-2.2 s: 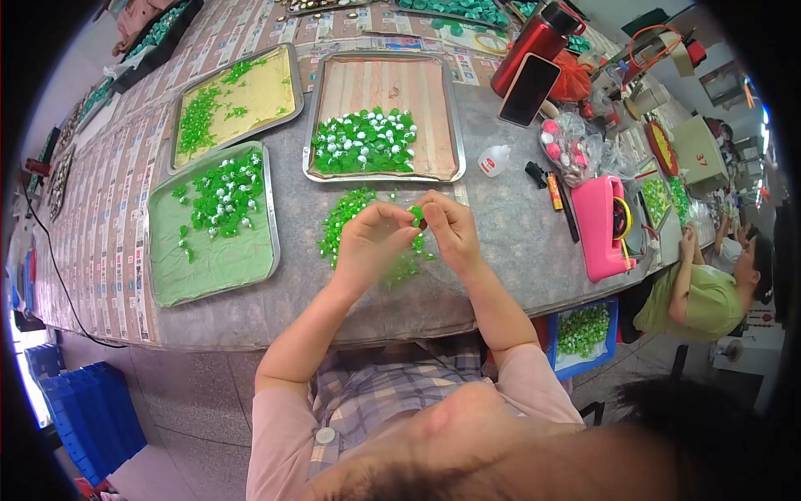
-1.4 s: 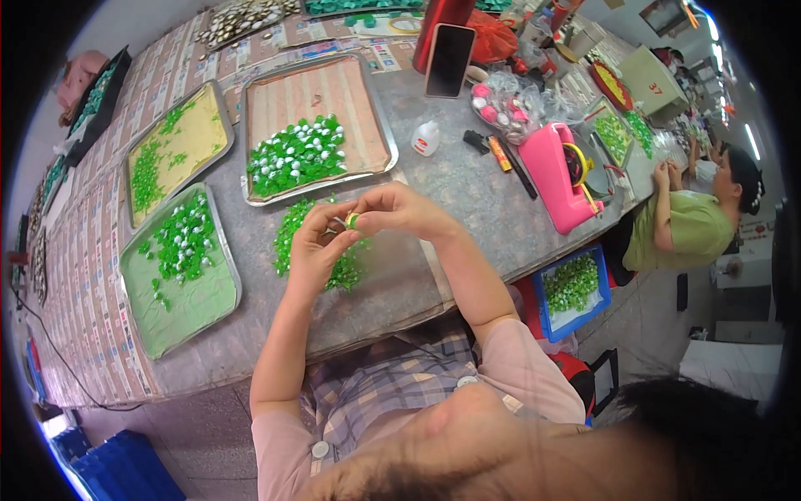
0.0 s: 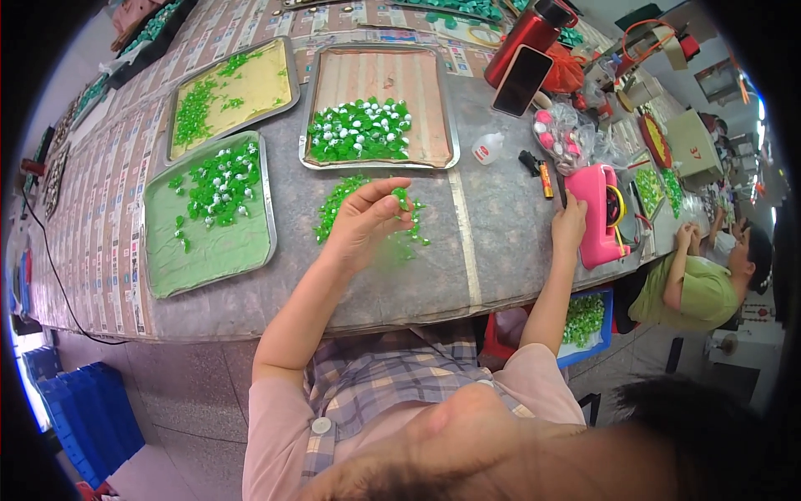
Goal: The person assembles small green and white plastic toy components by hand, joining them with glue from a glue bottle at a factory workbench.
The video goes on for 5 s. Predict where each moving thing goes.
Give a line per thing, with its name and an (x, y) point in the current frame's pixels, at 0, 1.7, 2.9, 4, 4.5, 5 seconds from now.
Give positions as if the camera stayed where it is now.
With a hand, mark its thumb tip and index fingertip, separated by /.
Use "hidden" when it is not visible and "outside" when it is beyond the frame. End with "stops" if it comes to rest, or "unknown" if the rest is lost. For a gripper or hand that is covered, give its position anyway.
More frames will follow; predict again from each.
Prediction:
long black craft knife: (562, 193) (469, 219) (472, 223) hidden (471, 224) (472, 224)
right hand: (565, 209)/(571, 191) (403, 202)/(403, 166) (406, 202)/(402, 171) (415, 198)/(413, 170) (407, 203)/(407, 167) (406, 202)/(404, 167)

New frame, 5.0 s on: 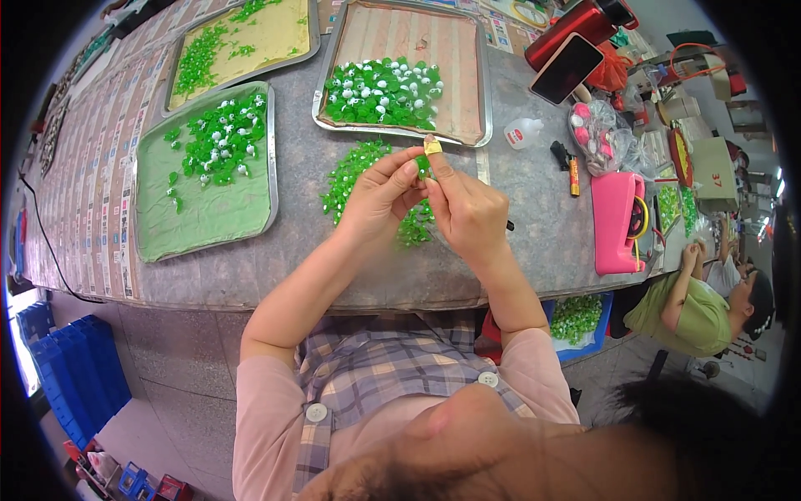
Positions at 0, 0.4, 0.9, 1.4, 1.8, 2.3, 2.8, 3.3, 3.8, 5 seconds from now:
long black craft knife: (509, 225) (508, 224) (511, 226) (512, 225) (562, 207) (593, 195) (592, 205) (590, 218) stops
green and white plastic toy: (422, 165) (422, 166) (423, 167) (424, 167) (426, 172) (429, 174) (425, 173) (437, 183) hidden (442, 186)
left hand: (410, 162)/(423, 148) (410, 162)/(423, 149) (411, 161)/(426, 150) (413, 162)/(428, 152) (417, 165)/(435, 160) (417, 167)/(441, 163) (413, 167)/(436, 163) (426, 176)/(449, 174) (425, 177)/(434, 175) (431, 183)/(433, 176)
right hand: (430, 181)/(434, 142) (431, 181)/(432, 144) (433, 181)/(434, 146) (438, 181)/(439, 147) (585, 173)/(596, 160) (589, 193)/(594, 186) (589, 203)/(597, 193) (545, 178)/(550, 163) (428, 191)/(413, 166) (438, 196)/(457, 178)

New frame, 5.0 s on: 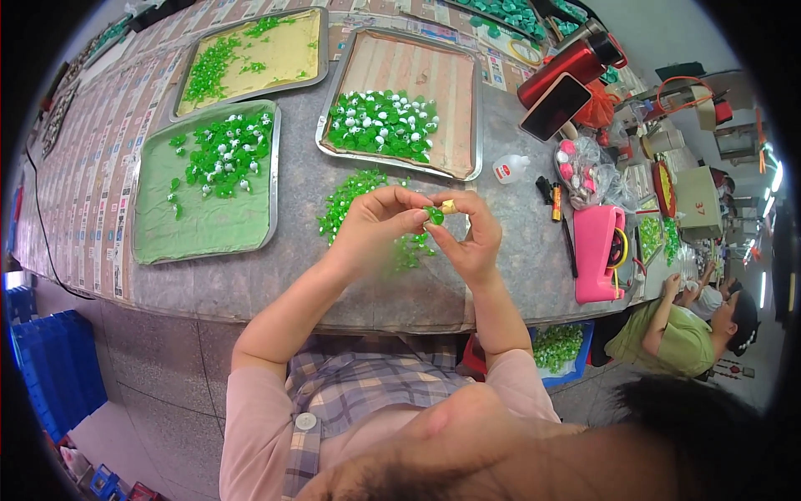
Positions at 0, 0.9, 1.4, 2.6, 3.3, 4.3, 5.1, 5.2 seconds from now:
white glue bottle: (511, 168) (511, 168) (511, 168) (511, 168) (503, 188) (493, 223) stops
small green plastic stem piece: hidden hidden hidden (398, 190) (408, 200) (415, 208) stops
left hand: (423, 212)/(425, 205) (418, 202)/(420, 200) (250, 144)/(251, 139) (389, 183)/(395, 178) (399, 195)/(403, 187) (406, 204)/(410, 202) (406, 203)/(409, 199) (405, 204)/(406, 196)
right hand: (429, 224)/(447, 208) (425, 215)/(441, 200) (437, 210)/(442, 202) (533, 163)/(549, 160) (497, 192)/(504, 175) (474, 230)/(508, 211) (489, 230)/(518, 211) (485, 229)/(515, 210)

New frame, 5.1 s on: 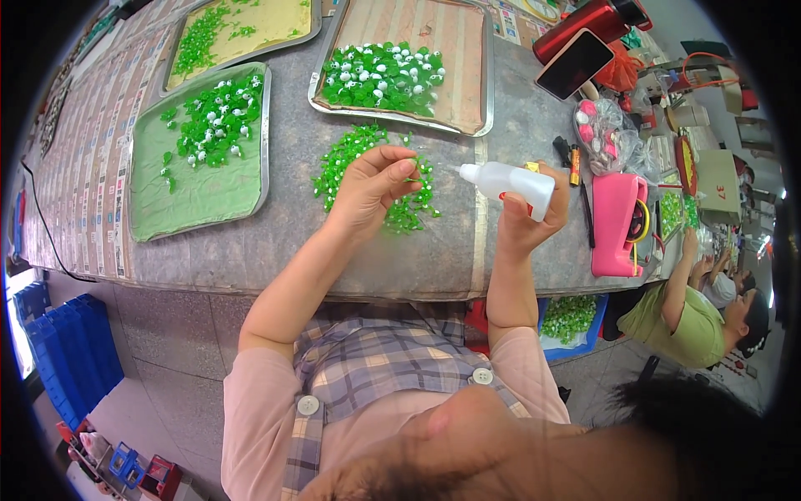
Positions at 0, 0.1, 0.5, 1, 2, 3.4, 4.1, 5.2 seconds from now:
white glue bottle: (512, 187) (505, 185) (499, 181) (543, 122) (531, 128) stops
small green plastic stem piece: (416, 163) (415, 162) (414, 161) (407, 153) (402, 143) (408, 152) (411, 157) (416, 168)
round green and white toy part: hidden hidden hidden hidden hidden (431, 149) (423, 154) (423, 167)
left hand: (406, 161)/(410, 156) (405, 161)/(407, 153) (404, 160)/(406, 150) (399, 154)/(401, 149) (390, 145)/(395, 141) (398, 152)/(402, 147) (401, 154)/(400, 148) (412, 173)/(412, 166)
right hand: (497, 192)/(532, 172) (493, 191)/(528, 171) (483, 185)/(518, 168) (536, 122)/(548, 112) (434, 69)/(428, 71) (438, 156)/(434, 138) (427, 163)/(425, 142) (434, 163)/(420, 154)

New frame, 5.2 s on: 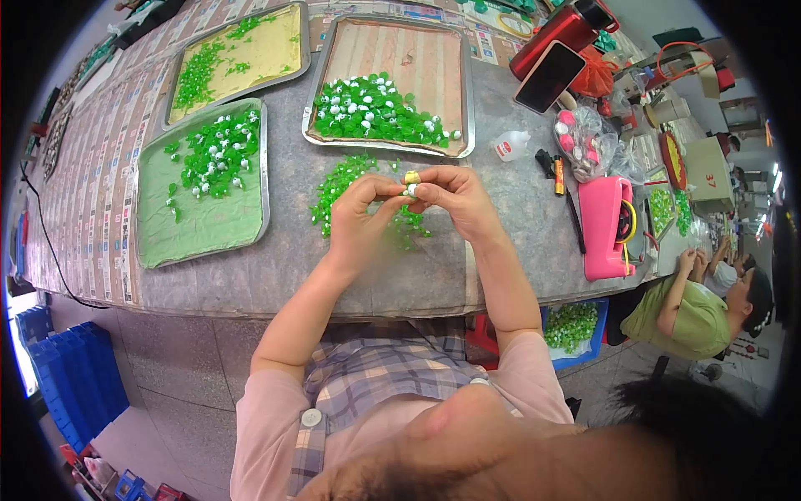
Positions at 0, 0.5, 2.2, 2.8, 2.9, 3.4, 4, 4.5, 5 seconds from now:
white glue bottle: (511, 145) (511, 145) (509, 166) (469, 185) (464, 185) (471, 178) (467, 183) (518, 133) (516, 136)
left hand: (402, 197)/(401, 190) (244, 157)/(263, 141) (382, 176)/(386, 169) (385, 178)/(389, 173) (384, 177)/(389, 173) (384, 177)/(389, 176) (384, 178)/(384, 169) (380, 176)/(382, 167) (376, 173)/(379, 165)
right hand: (421, 186)/(408, 179) (425, 188)/(430, 178) (505, 173)/(519, 152) (449, 193)/(486, 170) (447, 193)/(483, 169) (454, 188)/(487, 164) (457, 187)/(484, 167) (514, 136)/(523, 123) (483, 129)/(486, 117)

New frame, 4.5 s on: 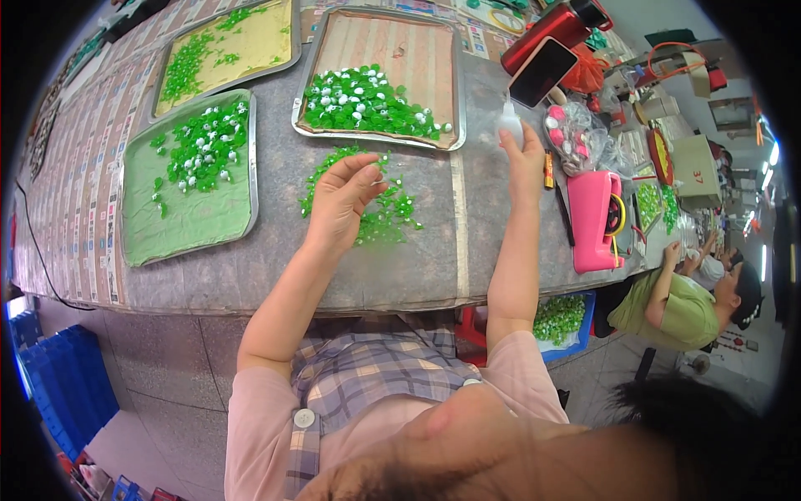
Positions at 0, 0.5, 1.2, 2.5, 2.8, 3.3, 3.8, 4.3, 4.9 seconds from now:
white glue bottle: (509, 127) (507, 130) (503, 135) (503, 135) (503, 135) (503, 135) (508, 128) (468, 169) (461, 168)
small green plastic stem piece: (380, 163) (380, 160) (394, 179) (338, 147) hidden hidden hidden hidden hidden
round green and white toy part: hidden hidden (402, 176) (344, 144) hidden hidden hidden hidden hidden
left hand: (372, 168)/(374, 159) (368, 165)/(371, 156) (384, 173)/(389, 166) (323, 153)/(328, 146) (277, 142)/(288, 126) (381, 169)/(388, 162) (370, 163)/(377, 157) unknown
right hand: (504, 130)/(513, 118) (474, 122)/(477, 111) (411, 176)/(409, 164) (415, 159)/(411, 148) (407, 176)/(410, 168) (454, 150)/(460, 142) (503, 127)/(506, 119) (463, 174)/(484, 156) (448, 171)/(473, 160)

